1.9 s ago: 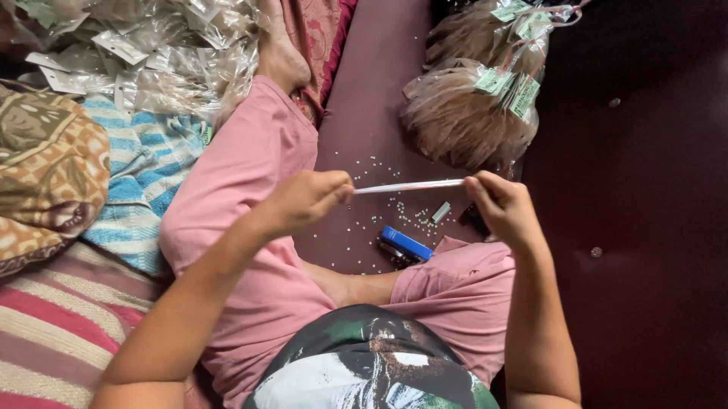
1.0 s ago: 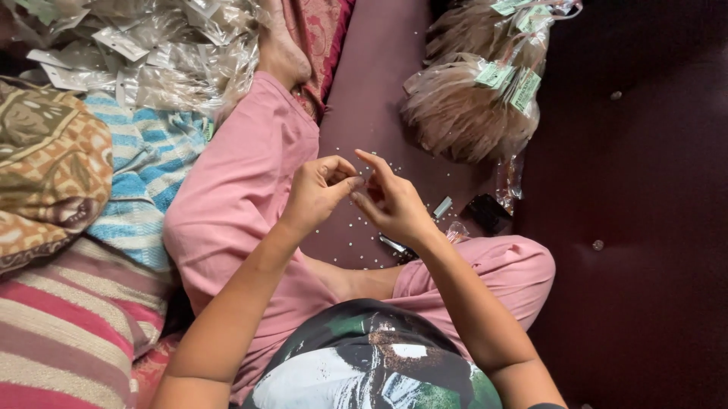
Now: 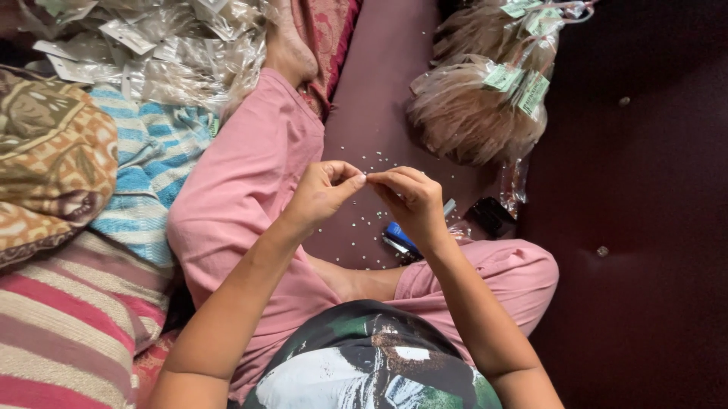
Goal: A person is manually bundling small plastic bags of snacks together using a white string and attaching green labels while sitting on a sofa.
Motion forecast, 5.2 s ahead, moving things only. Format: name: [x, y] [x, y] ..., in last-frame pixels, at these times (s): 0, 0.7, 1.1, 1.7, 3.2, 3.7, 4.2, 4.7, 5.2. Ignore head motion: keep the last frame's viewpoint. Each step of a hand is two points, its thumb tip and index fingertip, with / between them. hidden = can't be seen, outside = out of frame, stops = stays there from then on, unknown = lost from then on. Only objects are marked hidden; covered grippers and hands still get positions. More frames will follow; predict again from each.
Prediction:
white string: [366, 176] [392, 196] [389, 192] [400, 205] [423, 214] [405, 180] [408, 188] [409, 193] [402, 180]
bunch of clear snack packets with green labels: hidden hidden hidden hidden hidden [393, 184] [405, 198] [408, 207] [404, 198]
left hand: [364, 177]/[366, 178] [185, 63]/[184, 59] [222, 113]/[218, 107] [223, 83]/[221, 89] outside [383, 178]/[389, 162] [395, 199]/[403, 180] [406, 191]/[408, 190] [376, 168]/[377, 171]
right hand: [372, 181]/[365, 178] [397, 196]/[397, 202] [393, 194]/[392, 196] [404, 205]/[404, 207] [424, 217]/[425, 216] [408, 182]/[408, 182] [408, 189]/[410, 187] [407, 197]/[413, 190] [418, 207]/[428, 178]

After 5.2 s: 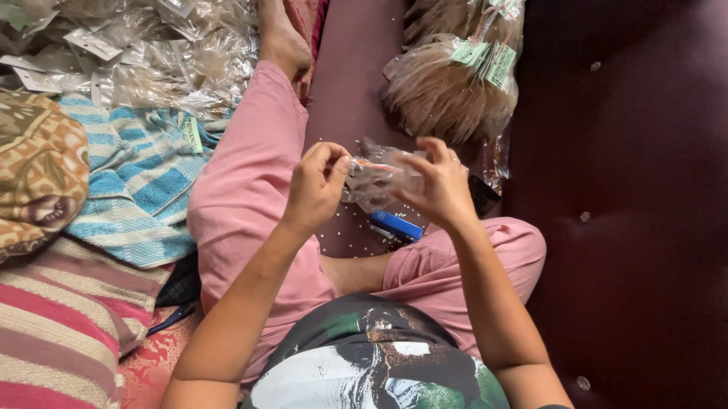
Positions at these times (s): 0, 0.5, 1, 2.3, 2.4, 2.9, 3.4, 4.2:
white string: [373, 166] [353, 168] [371, 185] [367, 172] [369, 167] [366, 166] [362, 164] [359, 174]
bunch of clear snack packets with green labels: [378, 184] [365, 183] [362, 175] [380, 187] [379, 186] [374, 193] [367, 179] [351, 176]
left hand: [346, 156]/[348, 160] [348, 170]/[349, 172] [112, 90]/[96, 67] [362, 180]/[369, 160] [364, 181]/[370, 162] [369, 176]/[374, 175] [335, 154]/[338, 157] [212, 141]/[184, 117]
right hand: [394, 192]/[401, 163] [357, 174]/[354, 171] [374, 187]/[374, 189] [367, 172]/[369, 172] [371, 171]/[372, 172] [375, 180]/[389, 148] [389, 188]/[392, 146] [361, 174]/[357, 177]

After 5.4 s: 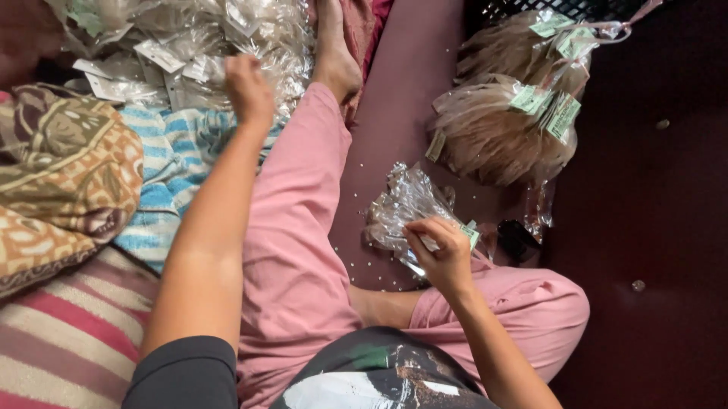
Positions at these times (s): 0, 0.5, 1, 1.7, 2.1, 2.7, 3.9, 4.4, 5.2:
white string: [405, 229] [398, 220] [411, 214] [423, 208] [419, 209] hidden hidden hidden [422, 200]
bunch of clear snack packets with green labels: [409, 209] [407, 202] [410, 208] [420, 218] [423, 220] [420, 222] [395, 204] [400, 201] [417, 211]
clear snack packet: hidden [265, 83] [339, 124] [415, 206] [413, 218] hidden hidden hidden hidden
clear snack packet: hidden hidden hidden hidden hidden hidden hidden [144, 18] [415, 188]
left hand: [247, 75]/[259, 65] [246, 88]/[245, 84] [336, 99]/[349, 95] [409, 213]/[421, 196] [409, 204]/[420, 199] [422, 212]/[428, 216] [136, 64]/[139, 56] [124, 13]/[124, 17] [412, 206]/[418, 186]
right hand: [404, 230]/[406, 232] [398, 223]/[400, 224] [409, 216]/[413, 219] [424, 208]/[425, 211] [421, 212]/[421, 213] [415, 228]/[426, 198] [421, 211]/[422, 211] [420, 214]/[422, 216] [422, 201]/[425, 202]

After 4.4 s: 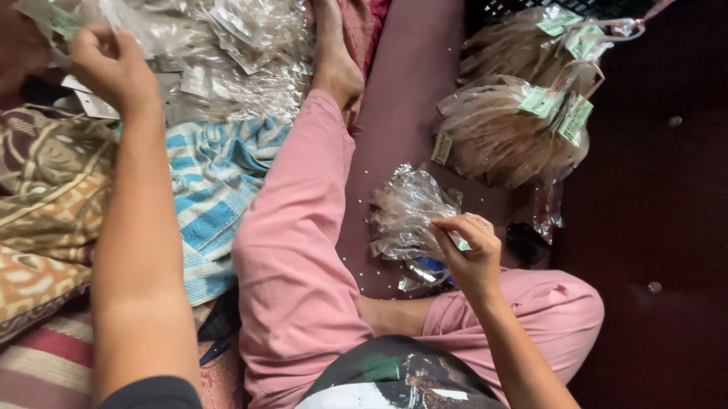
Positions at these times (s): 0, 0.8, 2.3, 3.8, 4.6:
white string: hidden [432, 212] [407, 221] [421, 217] [422, 223]
bunch of clear snack packets with green labels: [409, 214] [428, 224] [419, 213] [418, 228] [421, 222]
clear snack packet: [134, 34] [425, 200] hidden hidden hidden
left hand: [113, 31]/[114, 34] [422, 218]/[428, 197] [403, 219]/[402, 218] [410, 218]/[419, 207] [419, 221]/[424, 216]
right hand: [431, 227]/[433, 229] [432, 214]/[437, 214] [411, 229]/[410, 227] [421, 219]/[425, 220] [421, 226]/[422, 227]

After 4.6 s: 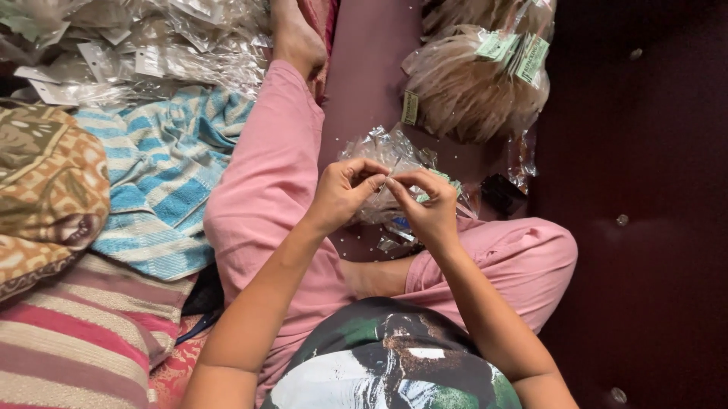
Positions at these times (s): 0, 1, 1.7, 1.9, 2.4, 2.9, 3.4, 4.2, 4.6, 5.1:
white string: [388, 177] [366, 169] [400, 172] [411, 173] [382, 172] [384, 181] [381, 182] [386, 173] [364, 179] [392, 191]
bunch of clear snack packets with green labels: [387, 176] [381, 169] [364, 172] [363, 171] [382, 177] [386, 175] [386, 175] [381, 174] [372, 171] [357, 171]
clear snack packet: hidden hidden [75, 77] [114, 82] [346, 155] [375, 160] [375, 166] hidden hidden hidden
left hand: [385, 175]/[390, 170] [360, 164]/[363, 172] [43, 87]/[31, 74] [81, 56]/[72, 67] [376, 178]/[384, 171] [373, 182]/[383, 166] [376, 181]/[386, 173] [362, 163]/[363, 167] [361, 175]/[362, 176] [85, 88]/[66, 66]
right hand: [387, 180]/[388, 181] [371, 178]/[364, 175] [415, 181]/[414, 181] [413, 175]/[414, 175] [383, 174]/[385, 172] [387, 182]/[387, 180] [385, 184]/[384, 182] [399, 193]/[397, 155] [371, 182]/[363, 180] [395, 194]/[394, 192]

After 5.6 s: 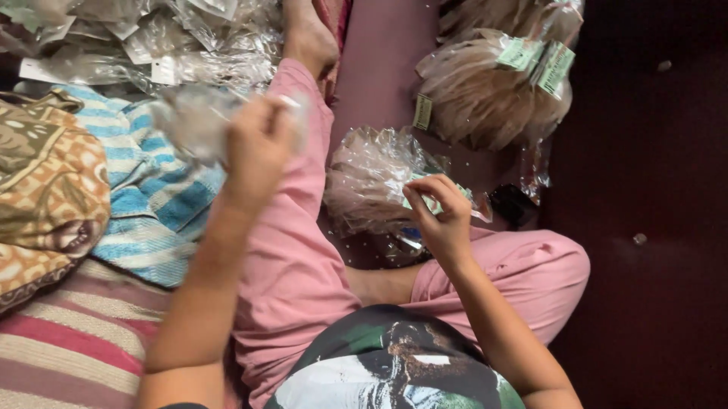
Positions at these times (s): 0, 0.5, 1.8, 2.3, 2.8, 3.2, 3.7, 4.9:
white string: [405, 187] [400, 186] [380, 181] [396, 183] [410, 184] [400, 179] [404, 180] [395, 186]
bunch of clear snack packets with green labels: [381, 182] [395, 193] [393, 185] [371, 176] [367, 179] [389, 186] [395, 187] [392, 180]
clear snack packet: [210, 123] [374, 168] hidden hidden hidden hidden hidden hidden
clear snack packet: hidden [212, 75] [212, 75] [198, 68] [186, 62] [341, 166] [382, 180] [388, 180]
left hand: [286, 111]/[290, 108] [387, 193]/[394, 176] [375, 177]/[374, 180] [213, 66]/[219, 58] [139, 54]/[137, 54] [358, 180]/[369, 159] [390, 195]/[401, 175] [389, 186]/[398, 181]
right hand: [407, 187]/[406, 186] [400, 187]/[400, 186] [384, 187]/[378, 184] [397, 184]/[398, 186] [413, 185]/[411, 187] [398, 179]/[401, 177] [401, 181]/[404, 183] [394, 187]/[394, 191]

